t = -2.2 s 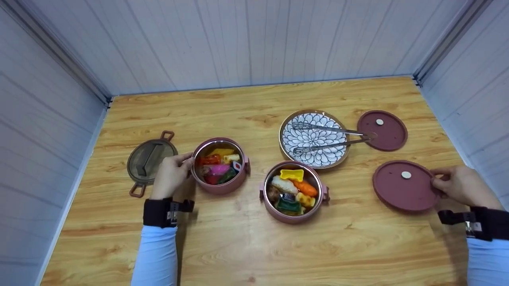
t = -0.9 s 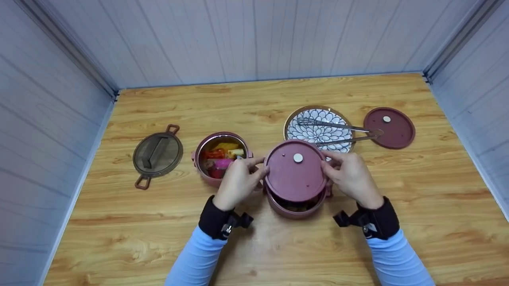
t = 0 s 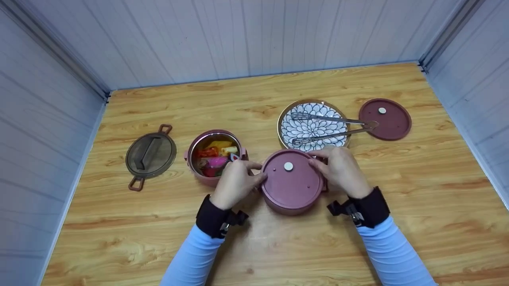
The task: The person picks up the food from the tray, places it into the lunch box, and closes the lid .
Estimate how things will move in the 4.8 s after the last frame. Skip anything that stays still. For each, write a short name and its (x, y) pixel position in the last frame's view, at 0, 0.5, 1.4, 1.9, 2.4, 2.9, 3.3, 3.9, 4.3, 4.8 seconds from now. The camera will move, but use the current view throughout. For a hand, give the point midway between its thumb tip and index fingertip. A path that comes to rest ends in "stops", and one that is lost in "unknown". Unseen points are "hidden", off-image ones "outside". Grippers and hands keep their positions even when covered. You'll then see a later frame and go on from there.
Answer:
left hand: (264, 169) (264, 171) (272, 172) (274, 178) (276, 177) (281, 176) (281, 177) (280, 176) stops
right hand: (306, 157) (305, 160) (306, 171) (304, 176) (305, 177) (297, 176) (297, 175) (304, 175) stops

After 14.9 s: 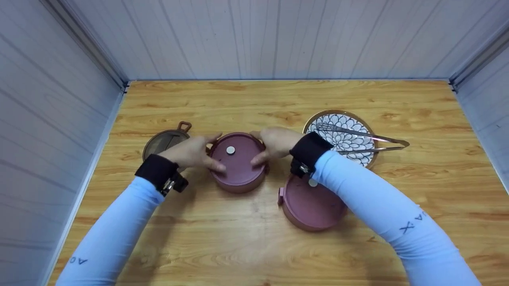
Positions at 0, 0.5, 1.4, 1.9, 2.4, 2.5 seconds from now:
left hand: (222, 149) (221, 155) (221, 156) (219, 160) (212, 151) unknown

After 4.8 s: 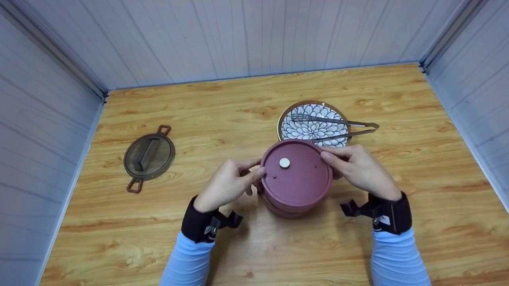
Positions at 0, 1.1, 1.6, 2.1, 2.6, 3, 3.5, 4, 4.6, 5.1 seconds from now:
left hand: (264, 163) (263, 164) (263, 164) (264, 165) (254, 169) (258, 177) (256, 182) (251, 186) (254, 193) (256, 192)
right hand: (316, 151) (314, 155) (314, 157) (314, 157) (326, 160) (322, 172) (326, 172) (327, 177) (324, 179) (326, 181)

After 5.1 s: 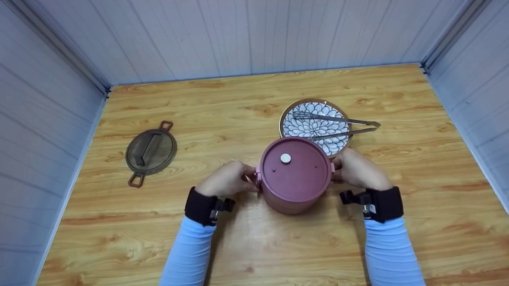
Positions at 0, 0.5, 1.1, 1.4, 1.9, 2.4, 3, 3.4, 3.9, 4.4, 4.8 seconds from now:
left hand: (257, 188) (253, 159) (268, 161) (268, 168) (267, 167) (268, 167) (268, 165) stops
right hand: (327, 177) (329, 159) (320, 169) (320, 170) (317, 167) (325, 170) (321, 170) (322, 172) (322, 171) (317, 166) (312, 164)

